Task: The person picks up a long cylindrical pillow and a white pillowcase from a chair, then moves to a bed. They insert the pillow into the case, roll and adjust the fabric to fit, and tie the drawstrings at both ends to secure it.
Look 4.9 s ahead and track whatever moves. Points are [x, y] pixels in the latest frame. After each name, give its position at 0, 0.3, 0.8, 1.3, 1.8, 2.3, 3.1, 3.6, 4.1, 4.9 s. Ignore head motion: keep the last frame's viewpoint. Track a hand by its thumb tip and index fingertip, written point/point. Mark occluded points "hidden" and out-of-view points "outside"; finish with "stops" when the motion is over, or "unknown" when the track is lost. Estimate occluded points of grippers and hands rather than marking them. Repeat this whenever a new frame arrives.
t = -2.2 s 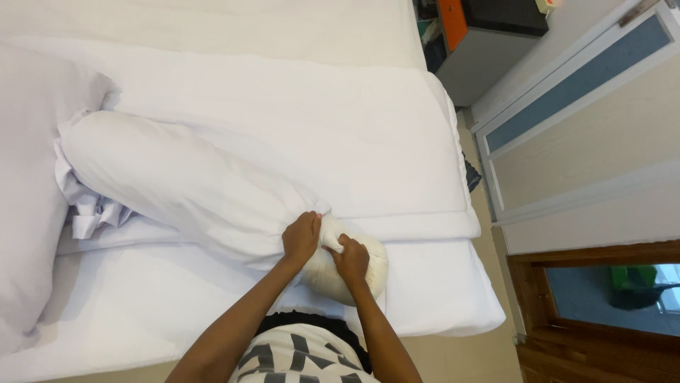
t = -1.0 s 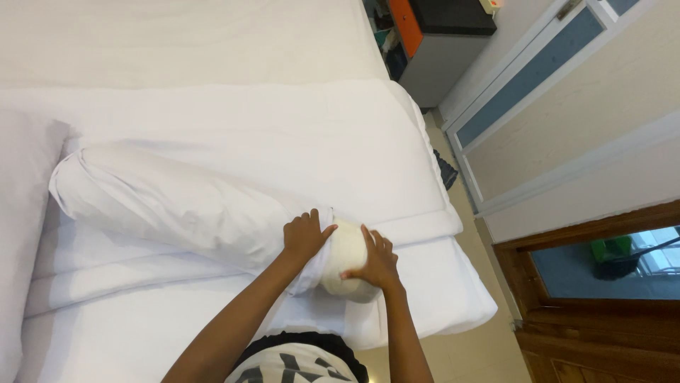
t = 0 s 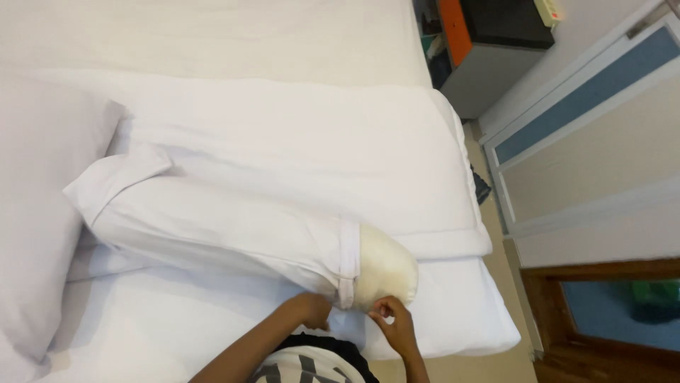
cream cylindrical bolster pillow: [244, 234] [247, 234] [254, 228] [229, 251] [215, 262] [230, 283] [297, 83] [274, 111] [300, 125] [280, 168]
white bolster pillowcase: [212, 226] [219, 227] [220, 220] [196, 250] [195, 263] [194, 281] [285, 143] [267, 159] [303, 163] [285, 210]
left hand: [330, 318]/[318, 317] [354, 230]/[329, 233] [377, 283]/[367, 287] [333, 260]/[316, 269] [373, 266]/[361, 271] [229, 316]/[238, 263] [285, 173]/[260, 147] [253, 219]/[224, 219] [311, 287]/[290, 258] [316, 361]/[312, 344]
right hand: [371, 313]/[376, 305] [375, 270]/[401, 244] [365, 277]/[372, 275] [385, 294]/[396, 293] [367, 268]/[391, 248] [361, 321]/[411, 294] [346, 264]/[366, 249] [285, 264]/[302, 237] [304, 302]/[310, 297] outside/[326, 343]

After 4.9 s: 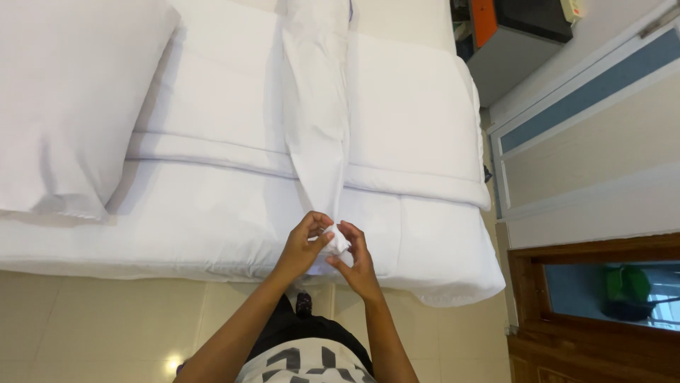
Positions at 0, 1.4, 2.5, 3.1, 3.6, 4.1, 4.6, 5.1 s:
cream cylindrical bolster pillow: [317, 59] [313, 43] [318, 50] [318, 47] [322, 67] [316, 70] [319, 71] [317, 59]
white bolster pillowcase: [317, 101] [316, 84] [317, 82] [318, 74] [326, 95] [318, 91] [321, 84] [317, 69]
left hand: [334, 235]/[330, 223] [314, 186]/[318, 175] [290, 159]/[299, 153] [312, 157]/[310, 134] [305, 164]/[308, 162] [317, 185]/[285, 183] [301, 177]/[291, 157] [282, 135]/[275, 119]
right hand: [329, 256]/[341, 226] [360, 137]/[355, 141] [327, 169]/[333, 158] [354, 148]/[351, 144] [376, 120]/[376, 130] [338, 169]/[367, 155] [351, 168]/[362, 150] [353, 133]/[366, 99]

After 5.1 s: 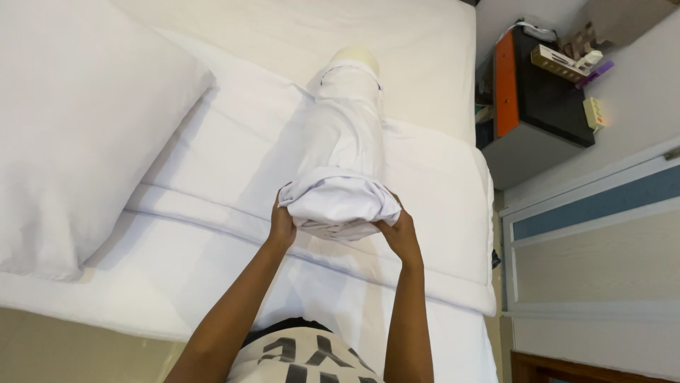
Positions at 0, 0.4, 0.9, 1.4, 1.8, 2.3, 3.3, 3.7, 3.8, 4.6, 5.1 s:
cream cylindrical bolster pillow: [343, 138] [329, 142] [329, 135] [335, 139] [345, 134] [355, 135] [323, 136] [327, 140] [326, 138] [310, 145] [328, 137]
white bolster pillowcase: [342, 147] [325, 158] [326, 153] [332, 154] [345, 136] [355, 135] [323, 133] [326, 137] [326, 135] [310, 145] [327, 134]
left hand: [296, 201]/[292, 183] [305, 248]/[270, 211] [298, 190]/[291, 177] [281, 218]/[274, 234] [301, 210]/[308, 209] [318, 224]/[320, 220] [305, 223]/[314, 219] [265, 214]/[276, 216] [264, 212]/[274, 213] [265, 222]/[280, 217] [290, 216]/[300, 208]
right hand: [368, 217]/[386, 185] [340, 210]/[347, 204] [346, 219]/[342, 216] [328, 243]/[349, 226] [370, 248]/[405, 209] [389, 236]/[398, 230] [358, 227]/[377, 218] [343, 239]/[348, 215] [352, 238]/[355, 219] [353, 199]/[345, 198] [369, 201]/[363, 206]

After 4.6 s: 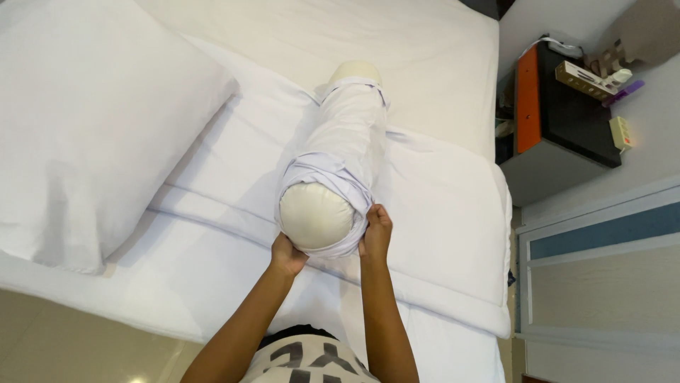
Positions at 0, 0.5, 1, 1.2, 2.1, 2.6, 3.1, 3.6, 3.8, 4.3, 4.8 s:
cream cylindrical bolster pillow: [338, 151] [356, 145] [388, 166] [384, 171] [381, 173] [391, 188] [396, 176] [402, 207] [431, 202] [428, 203] [447, 246]
white bolster pillowcase: [338, 151] [356, 142] [388, 166] [383, 173] [379, 176] [388, 189] [394, 180] [403, 202] [432, 200] [426, 200] [445, 248]
left hand: [285, 221]/[299, 218] [309, 218]/[319, 212] [341, 221]/[349, 220] [346, 231]/[346, 239] [376, 201]/[364, 206] [354, 192]/[345, 206] [369, 235]/[367, 247] [326, 163]/[330, 175] [361, 220]/[362, 234] [362, 202]/[361, 211] [408, 250]/[405, 260]
right hand: [374, 207]/[367, 206] [390, 212]/[383, 215] [371, 260]/[407, 255] [381, 271]/[389, 278] [369, 275]/[370, 293] [404, 310]/[401, 331] [410, 268]/[410, 294] [426, 327]/[413, 326] [458, 332]/[448, 345] [406, 327]/[398, 342] outside

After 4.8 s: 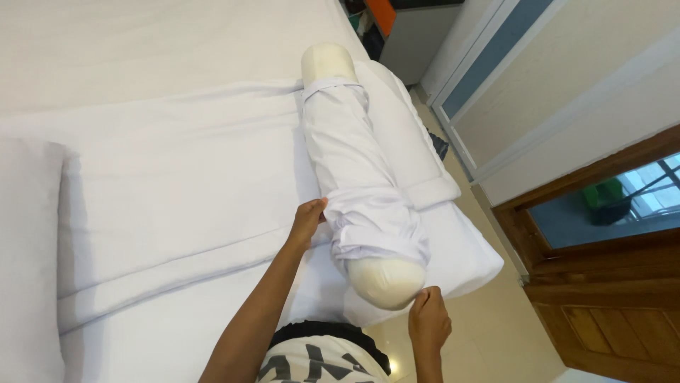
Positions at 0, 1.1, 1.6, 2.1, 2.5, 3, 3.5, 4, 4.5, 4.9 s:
cream cylindrical bolster pillow: [354, 170] [363, 177] [399, 181] [395, 188] [392, 188] [431, 197] [442, 202] [316, 196] [283, 244] [282, 254]
white bolster pillowcase: [354, 172] [353, 177] [396, 181] [396, 194] [390, 184] [432, 190] [440, 190] [332, 210] [309, 252] [311, 260]
left hand: [326, 198]/[329, 207] [385, 171]/[378, 166] [357, 243]/[344, 242] [373, 290]/[363, 268] [347, 238]/[343, 230] [381, 241]/[382, 251] [386, 237]/[390, 243] [300, 262]/[301, 272] [229, 204]/[207, 200] [232, 203]/[217, 218]
right hand: [423, 290]/[418, 298] [378, 308]/[387, 324] [429, 289]/[420, 297] [387, 303]/[411, 303] [410, 299]/[425, 315] [450, 307]/[455, 306] [414, 301]/[443, 295] [433, 318]/[450, 300] [411, 273]/[421, 284] [422, 264]/[427, 285]

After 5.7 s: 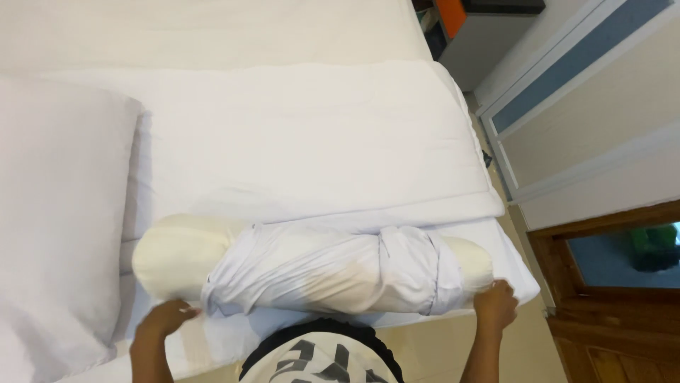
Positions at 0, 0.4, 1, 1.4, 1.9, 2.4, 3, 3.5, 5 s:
cream cylindrical bolster pillow: [313, 268] [315, 273] [319, 264] [316, 269] [324, 272] [328, 248] [331, 282] [320, 272] [311, 267]
white bolster pillowcase: [335, 269] [339, 276] [340, 266] [342, 269] [343, 273] [330, 250] [339, 282] [326, 272] [316, 266]
left hand: [198, 303]/[186, 304] [274, 229]/[250, 231] [181, 219]/[176, 237] [207, 307]/[194, 318] [260, 234]/[242, 244] [156, 242]/[152, 252] [240, 253]/[214, 258] [178, 224]/[164, 238] [108, 260]/[115, 276]
right hand: [481, 293]/[493, 284] [450, 246]/[468, 249] [513, 271]/[517, 281] [494, 251]/[492, 247] [463, 236]/[467, 251] [508, 231]/[508, 241] [440, 230]/[448, 228] [489, 234]/[489, 247] [500, 223]/[501, 236]

